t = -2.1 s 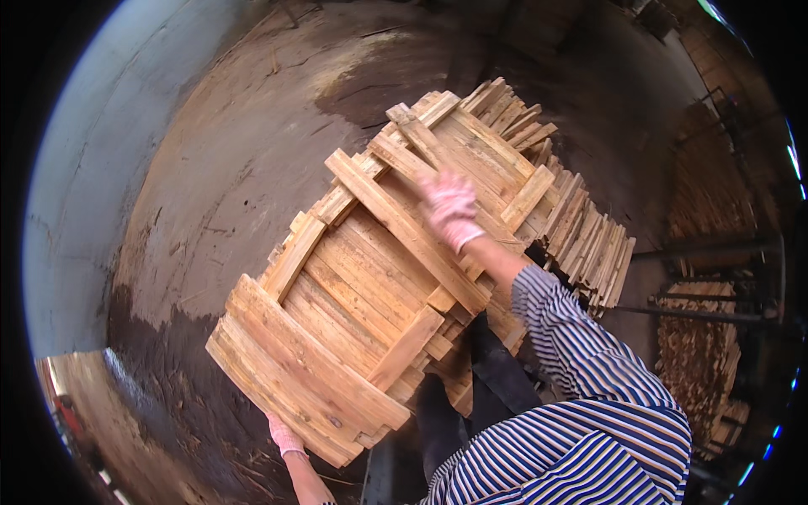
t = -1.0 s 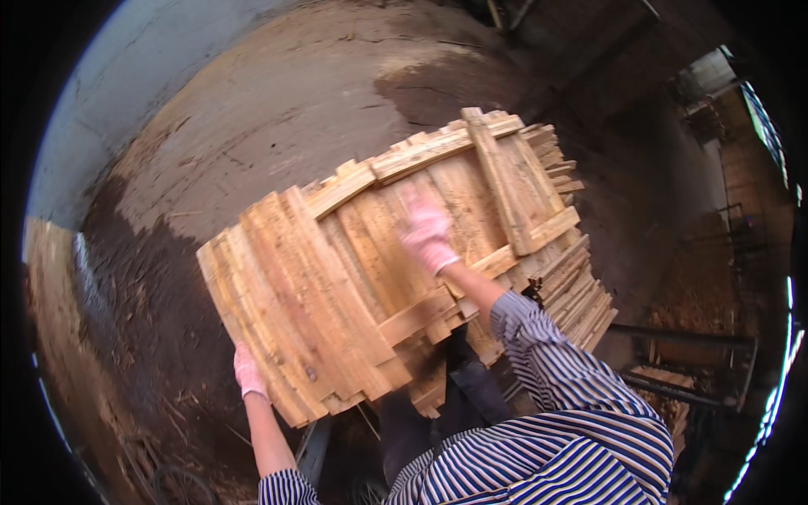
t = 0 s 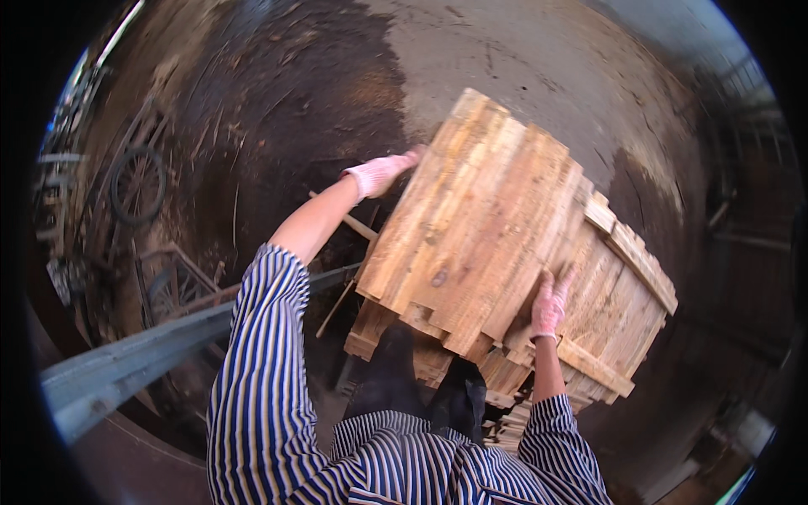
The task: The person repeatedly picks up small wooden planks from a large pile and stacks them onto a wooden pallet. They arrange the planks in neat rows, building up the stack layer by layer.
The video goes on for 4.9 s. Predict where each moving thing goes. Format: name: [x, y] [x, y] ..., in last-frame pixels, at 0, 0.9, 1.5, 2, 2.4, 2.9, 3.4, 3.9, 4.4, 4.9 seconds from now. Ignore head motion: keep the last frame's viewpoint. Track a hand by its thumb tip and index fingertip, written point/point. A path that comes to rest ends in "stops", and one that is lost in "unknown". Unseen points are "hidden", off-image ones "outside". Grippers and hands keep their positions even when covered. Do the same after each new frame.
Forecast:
bundle of wooden planks: hidden hidden hidden [574, 410] [544, 398] [554, 393] [553, 404] [563, 419] [588, 436] [672, 400]
left hand: [423, 164]/[418, 158] [414, 157]/[398, 145] [557, 436]/[557, 424] [561, 391]/[557, 384] [544, 400]/[551, 381] [546, 394]/[550, 377] [554, 396]/[549, 396] [555, 410]/[546, 406] [569, 446]/[569, 430] [666, 438]/[676, 411]
right hand: [549, 274]/[574, 265] [516, 262]/[542, 256] [561, 419]/[561, 412] [530, 413]/[520, 412] [508, 404]/[500, 390] [525, 400]/[512, 389] [541, 414]/[534, 407] [555, 419]/[543, 409] [567, 439]/[560, 426] [656, 443]/[658, 420]

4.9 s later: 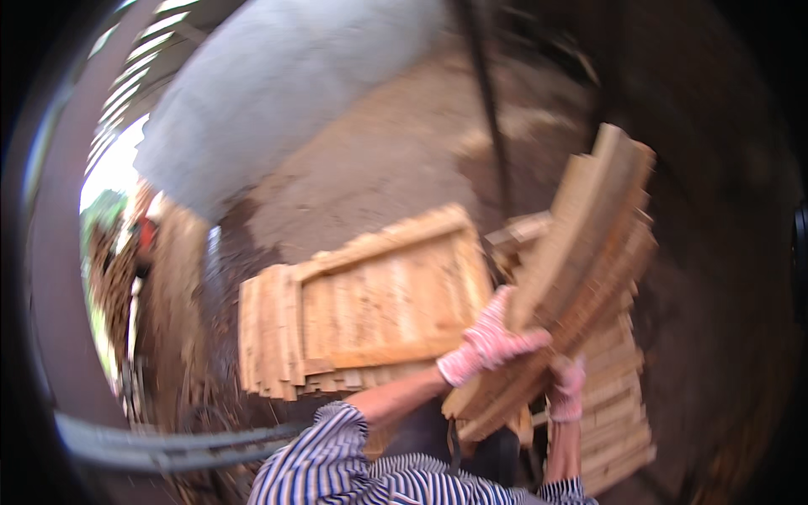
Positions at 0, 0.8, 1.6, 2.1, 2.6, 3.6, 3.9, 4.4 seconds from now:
bundle of wooden planks: [562, 278] [365, 234] [372, 289] [374, 279] [258, 331] [283, 330] [287, 310] [300, 320]
narrow wooden plank: hidden hidden [388, 277] [390, 273] [370, 287] stops
brown wooden plank: hidden hidden hidden [399, 265] [378, 291] stops
left hand: [545, 338]/[526, 292] [376, 282]/[378, 263] [363, 304]/[373, 304] [382, 297]/[390, 293] [265, 319]/[289, 324] [290, 313]/[308, 316] [301, 312]/[317, 308] [323, 330]/[315, 293]
right hand: [554, 358]/[555, 323] [365, 285]/[384, 241] [400, 284]/[418, 261] [409, 296]/[424, 271] [318, 325]/[331, 300] [312, 320]/[330, 303] [291, 320]/[316, 303] [372, 292]/[375, 270]

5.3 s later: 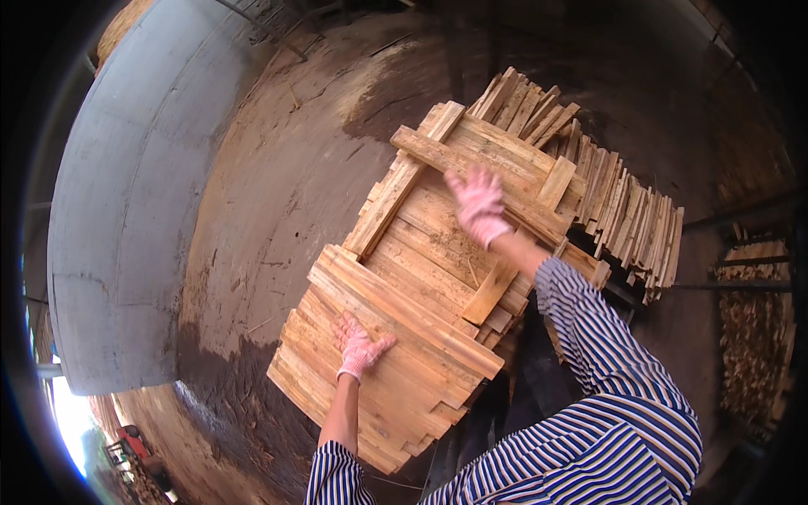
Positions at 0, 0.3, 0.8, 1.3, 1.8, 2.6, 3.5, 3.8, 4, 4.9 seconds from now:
brown wooden plank: [480, 183] [452, 217] [410, 301] hidden hidden hidden hidden hidden hidden hidden
bundle of narrow wooden planks: hidden hidden hidden hidden [629, 185] [603, 215] [609, 206] [621, 208] [626, 207] [598, 129]
left hand: [393, 343]/[341, 319] [389, 349]/[337, 325] [385, 343]/[336, 318] [430, 316]/[391, 298] [496, 281]/[466, 271] [576, 235]/[579, 251] [596, 213]/[591, 222] [604, 226]/[585, 238] [607, 229]/[588, 240] [623, 146]/[601, 136]
right hand: [444, 203]/[449, 171] [447, 232]/[441, 201] [430, 269]/[433, 241] [575, 301]/[580, 290] [627, 253]/[627, 256] [598, 236]/[611, 241] [601, 215]/[608, 234] [611, 225]/[598, 231] [616, 228]/[602, 233] [626, 147]/[616, 133]

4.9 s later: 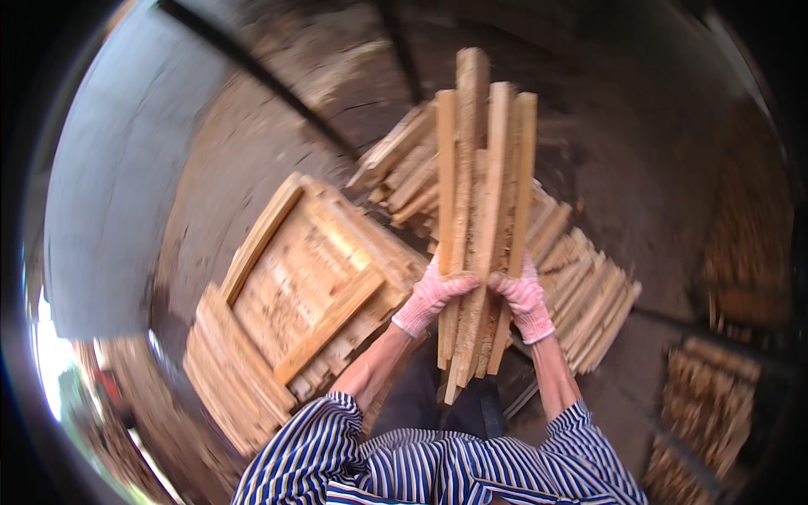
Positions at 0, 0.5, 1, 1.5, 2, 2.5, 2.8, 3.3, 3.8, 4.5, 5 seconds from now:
bundle of narrow wooden planks: [480, 227] [208, 151] [205, 246] [241, 348] [220, 389] [232, 378] [231, 366] [238, 362] [244, 365] [244, 357] [229, 356]
few wooden planks: hidden hidden hidden [212, 312] [215, 323] [153, 373] [153, 373] hidden hidden hidden hidden
left hand: [475, 282]/[467, 246] [267, 293]/[245, 251] [244, 289]/[247, 267] [228, 353]/[259, 324] [210, 398]/[231, 372] [217, 380]/[235, 355] [221, 366]/[238, 342] [237, 359]/[247, 347] [232, 361]/[244, 349] [235, 344]/[246, 337] [224, 358]/[246, 345]
right hand: [489, 279]/[505, 239] [264, 273]/[261, 196] [252, 299]/[238, 229] [273, 301]/[300, 258] [284, 309]/[274, 270] [228, 380]/[239, 353] [228, 373]/[235, 342] [245, 377]/[240, 340] [241, 369]/[250, 336] [242, 369]/[251, 331] [227, 382]/[239, 342]

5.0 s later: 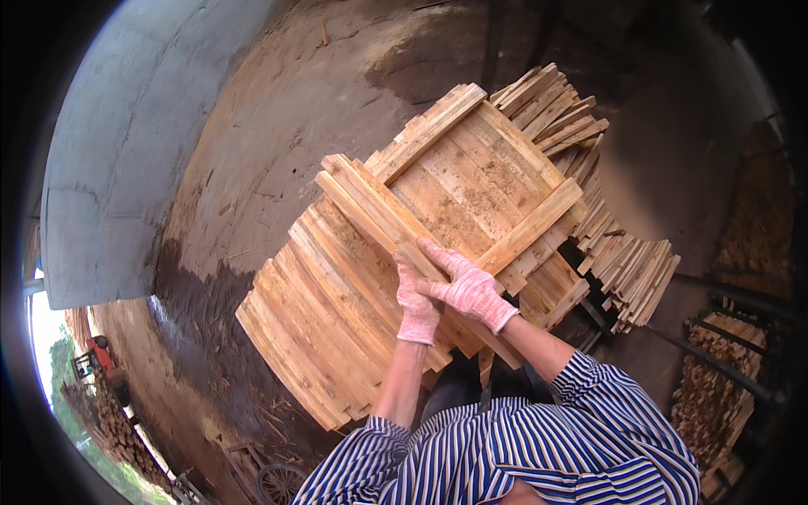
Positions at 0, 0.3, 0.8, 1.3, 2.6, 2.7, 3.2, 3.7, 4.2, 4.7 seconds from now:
bundle of narrow wooden planks: [410, 252] [439, 242] [439, 242] hidden hidden hidden hidden hidden hidden hidden
thin wooden plank: hidden [454, 180] [492, 244] [501, 322] hidden hidden hidden hidden hidden hidden
left hand: [397, 257]/[417, 246] [432, 239]/[377, 238] [492, 242]/[456, 195] [460, 254]/[460, 221] [692, 253]/[693, 235] [692, 250]/[692, 232] [624, 257]/[619, 240] [572, 248]/[571, 243] [580, 233]/[568, 246] [603, 246]/[597, 254]
right hand: [421, 283]/[430, 234] [449, 227]/[450, 195] [468, 291]/[470, 251] [455, 356]/[462, 354] unknown

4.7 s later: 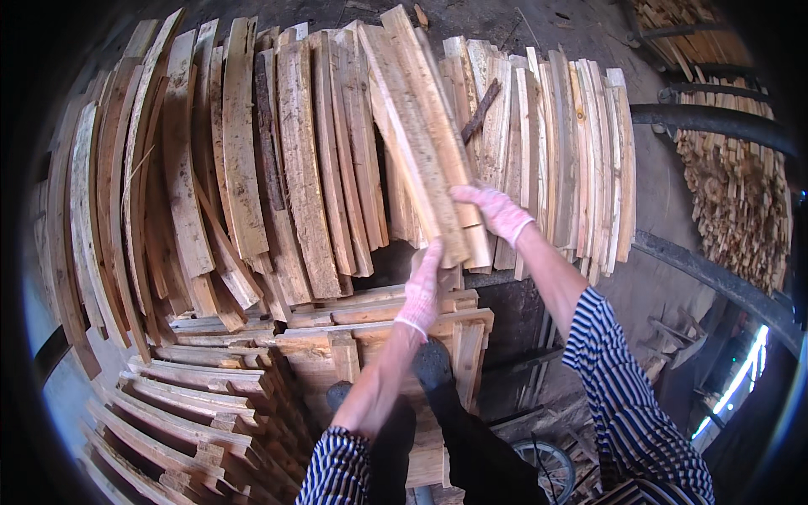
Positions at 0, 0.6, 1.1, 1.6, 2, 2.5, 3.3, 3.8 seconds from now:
bundle of wide wooden planks: [423, 145] [454, 233] hidden hidden hidden hidden hidden hidden
left hand: [430, 234]/[440, 238] [376, 287]/[392, 279] outside unknown
right hand: [452, 192]/[445, 186] [438, 295]/[415, 292] outside/[478, 499] unknown

